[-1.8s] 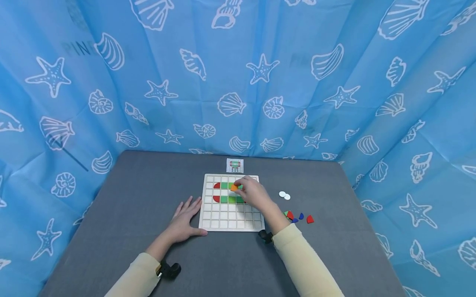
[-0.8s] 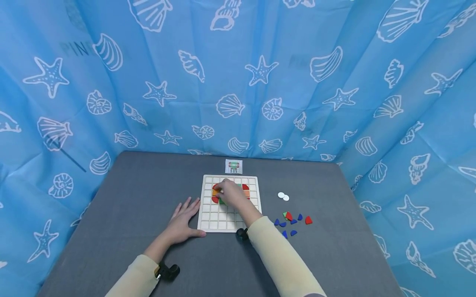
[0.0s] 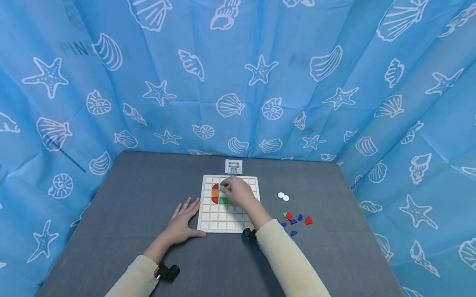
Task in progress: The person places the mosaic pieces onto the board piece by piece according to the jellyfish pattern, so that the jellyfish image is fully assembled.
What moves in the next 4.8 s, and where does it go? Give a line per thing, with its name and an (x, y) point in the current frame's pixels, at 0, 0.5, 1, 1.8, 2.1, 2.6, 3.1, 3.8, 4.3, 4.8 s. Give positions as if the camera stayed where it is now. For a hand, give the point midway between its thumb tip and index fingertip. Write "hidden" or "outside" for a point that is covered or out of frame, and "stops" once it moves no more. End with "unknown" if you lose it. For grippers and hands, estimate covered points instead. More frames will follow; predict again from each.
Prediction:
round white eye piece: (280, 195) (280, 195) hidden hidden (273, 196) (272, 195) (262, 191) (246, 189) (240, 192) (238, 193)
right hand: (226, 188) (242, 185) (264, 190) (280, 193) (279, 193) (276, 197) (266, 191) (250, 191) (244, 192) (242, 194)

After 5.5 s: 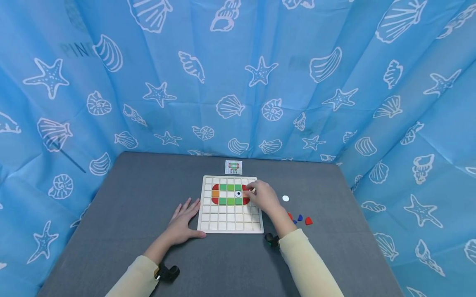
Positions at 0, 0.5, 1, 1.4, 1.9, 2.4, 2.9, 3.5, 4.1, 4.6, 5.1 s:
round white eye piece: (286, 198) (286, 198) (286, 198) (284, 196) (283, 199) (282, 200) (276, 196) (256, 190) (232, 192) (224, 193) (222, 194)
right hand: (251, 192) (269, 191) (288, 198) (290, 199) (289, 200) (286, 201) (280, 196) (259, 191) (235, 192) (226, 194) (226, 194)

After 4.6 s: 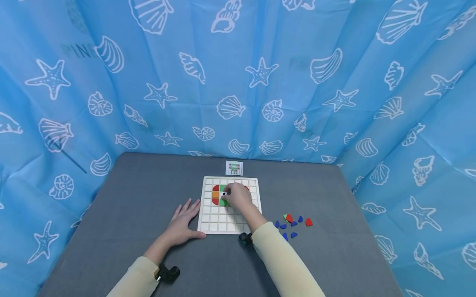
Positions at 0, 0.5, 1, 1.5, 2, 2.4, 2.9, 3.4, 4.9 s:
green square tile: (286, 216) (286, 216) (286, 216) (286, 216) (287, 217) (287, 217) (287, 217) (271, 207) (231, 210)
right hand: (227, 195) (226, 194) (238, 193) (266, 204) (287, 215) (292, 218) (292, 219) (276, 208) (234, 210)

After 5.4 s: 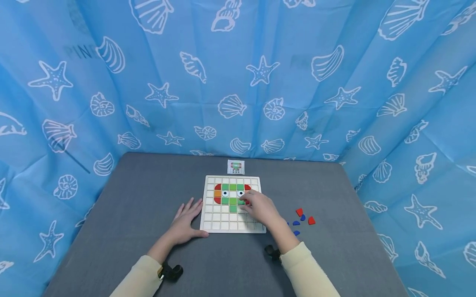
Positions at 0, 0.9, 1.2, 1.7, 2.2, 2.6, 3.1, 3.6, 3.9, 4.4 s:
red quarter-circle tile: (300, 212) hidden hidden (299, 212) (299, 210) (297, 208) (282, 199) (267, 198) (258, 201) (244, 206)
right hand: (245, 205) (271, 205) (282, 206) (301, 210) (303, 213) (300, 213) (284, 201) (270, 200) (260, 203) (247, 208)

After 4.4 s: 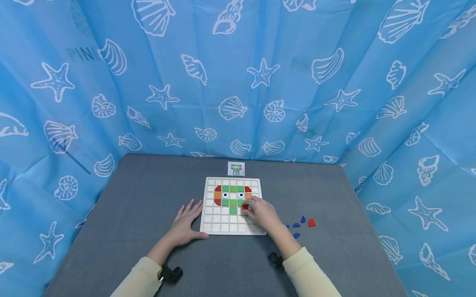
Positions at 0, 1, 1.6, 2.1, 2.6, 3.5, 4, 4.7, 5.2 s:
red quarter-circle tile: (312, 223) (312, 223) (312, 223) (312, 223) (312, 224) (312, 225) (312, 218) (294, 206) (278, 202)
right hand: (247, 209) (243, 212) (260, 208) (278, 208) (299, 212) (317, 226) (315, 219) (298, 206) (282, 204)

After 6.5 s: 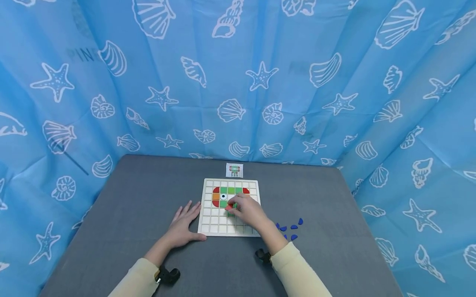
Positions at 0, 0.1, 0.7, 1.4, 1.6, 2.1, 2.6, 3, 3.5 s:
right hand: (232, 208) (229, 210) (226, 215) (239, 209) (248, 208) (273, 208) (296, 213) (301, 220) (300, 222)

